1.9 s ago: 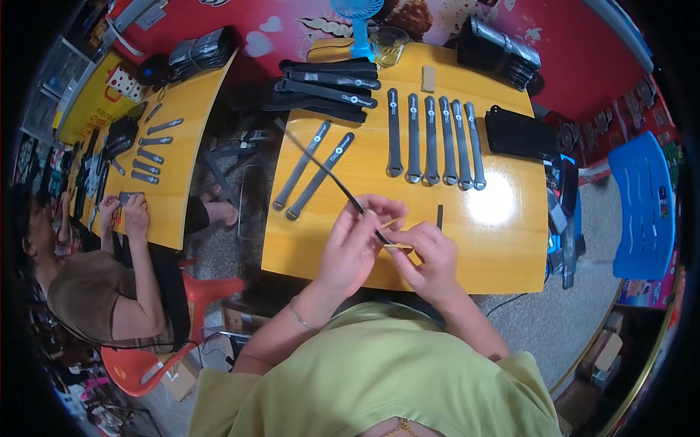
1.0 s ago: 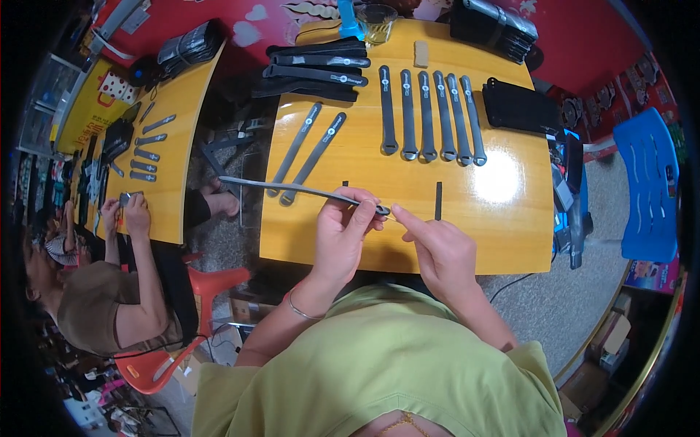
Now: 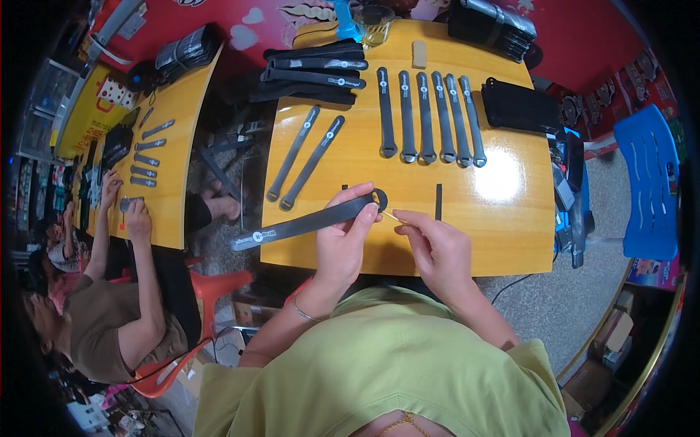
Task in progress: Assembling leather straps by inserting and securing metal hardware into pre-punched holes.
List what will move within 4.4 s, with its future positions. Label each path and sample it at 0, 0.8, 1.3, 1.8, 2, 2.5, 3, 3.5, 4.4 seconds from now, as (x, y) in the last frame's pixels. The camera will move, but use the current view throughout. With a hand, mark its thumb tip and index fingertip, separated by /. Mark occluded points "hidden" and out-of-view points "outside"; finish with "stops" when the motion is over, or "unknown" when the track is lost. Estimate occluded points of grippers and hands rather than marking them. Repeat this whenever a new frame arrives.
black strap with white logo: (311, 222) (318, 219) (317, 224) (314, 223) (312, 226) (309, 237) (314, 244) (305, 230) (346, 152)
thin wooden stick: (397, 220) (394, 220) (385, 218) (386, 212) (383, 212) (377, 215) (380, 210) hidden hidden
left hand: (375, 204)/(368, 182) (373, 205)/(359, 193) (370, 207)/(358, 198) (369, 203)/(366, 200) (372, 203)/(373, 207) (369, 202)/(370, 215) (366, 204)/(371, 220) (358, 196)/(359, 224) (382, 219)/(371, 219)
right hand: (417, 228)/(407, 213) (402, 220)/(394, 220) (395, 221)/(387, 223) (393, 213)/(390, 216) (392, 214)/(390, 217) (388, 212)/(383, 222) (394, 203)/(382, 180) (398, 214)/(378, 197) (400, 223)/(392, 215)

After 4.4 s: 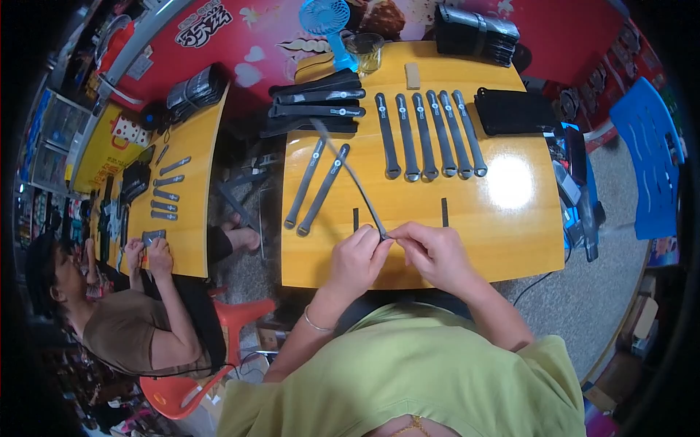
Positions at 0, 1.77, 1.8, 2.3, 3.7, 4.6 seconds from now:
black strap with white logo: (352, 177) (407, 233) (405, 233) (410, 226) (411, 274) (401, 282)
thin wooden stick: hidden (413, 310) (415, 312) (416, 301) hidden (522, 174)
left hand: (391, 236)/(381, 237) (399, 303)/(383, 307) (398, 303)/(383, 308) (418, 316)/(391, 305) (387, 270)/(387, 266) (388, 274)/(385, 266)
right hand: (408, 237)/(399, 231) (405, 308)/(418, 298) (405, 310)/(417, 300) (411, 301)/(425, 298) (474, 213)/(472, 204) (397, 303)/(390, 250)

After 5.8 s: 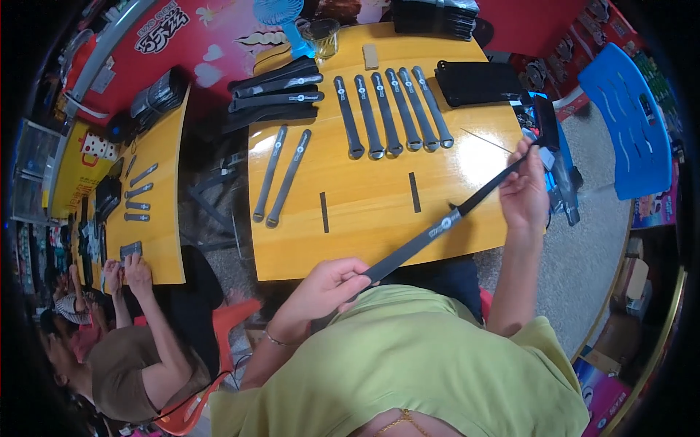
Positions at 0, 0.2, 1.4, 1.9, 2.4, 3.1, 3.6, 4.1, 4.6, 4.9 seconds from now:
black strap with white logo: (407, 250) (376, 267) (368, 205) (366, 191) stops
black strap with white logo: (494, 182) (561, 168) (499, 208) stops
left hand: (370, 277)/(376, 282) (342, 281)/(347, 287) (327, 212)/(334, 207) (324, 193)/(320, 189) (326, 194)/(322, 189) (321, 191)/(313, 185) (324, 223)/(326, 227) (329, 225)/(326, 229) (325, 224)/(323, 230) (322, 225)/(322, 230)
right hand: (537, 149)/(525, 138) (589, 170)/(582, 157) (419, 190)/(412, 186) (421, 176)/(421, 171) (421, 176)/(430, 171) (429, 187)/(437, 182) (475, 250)/(472, 251) (471, 211)/(465, 210) (448, 197)/(443, 194) (456, 222)/(452, 216)

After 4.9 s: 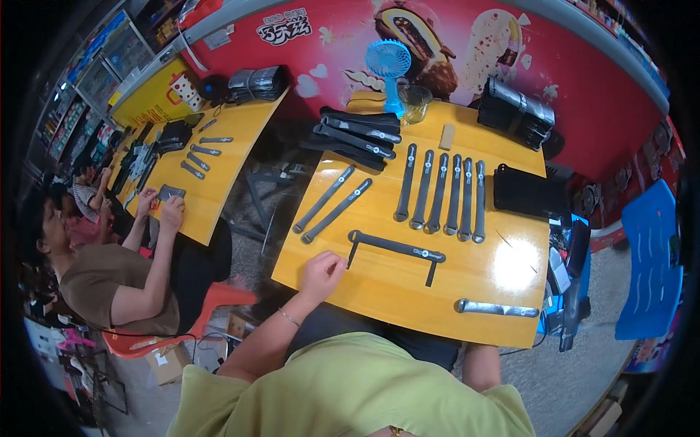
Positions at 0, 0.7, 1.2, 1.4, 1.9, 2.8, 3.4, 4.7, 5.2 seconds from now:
black strap with white logo: (497, 309) (497, 309) (497, 309) (497, 309) (484, 316) (392, 283) (392, 258) (397, 254) (397, 254)
left hand: (347, 258)/(344, 263) (351, 258)/(348, 262) (343, 257)/(344, 259) (373, 276)/(379, 257) (415, 287)/(421, 252) (370, 276)/(380, 272) (350, 244)/(357, 240) (354, 240)/(353, 236) (352, 238)/(350, 234)
right hand: (459, 308)/(459, 302) (449, 311)/(453, 302) (463, 340)/(469, 333) (463, 373)/(461, 358) (496, 325)/(503, 308) (424, 300)/(425, 288) (442, 270)/(437, 267) (450, 263)/(458, 253) (446, 264)/(457, 254)

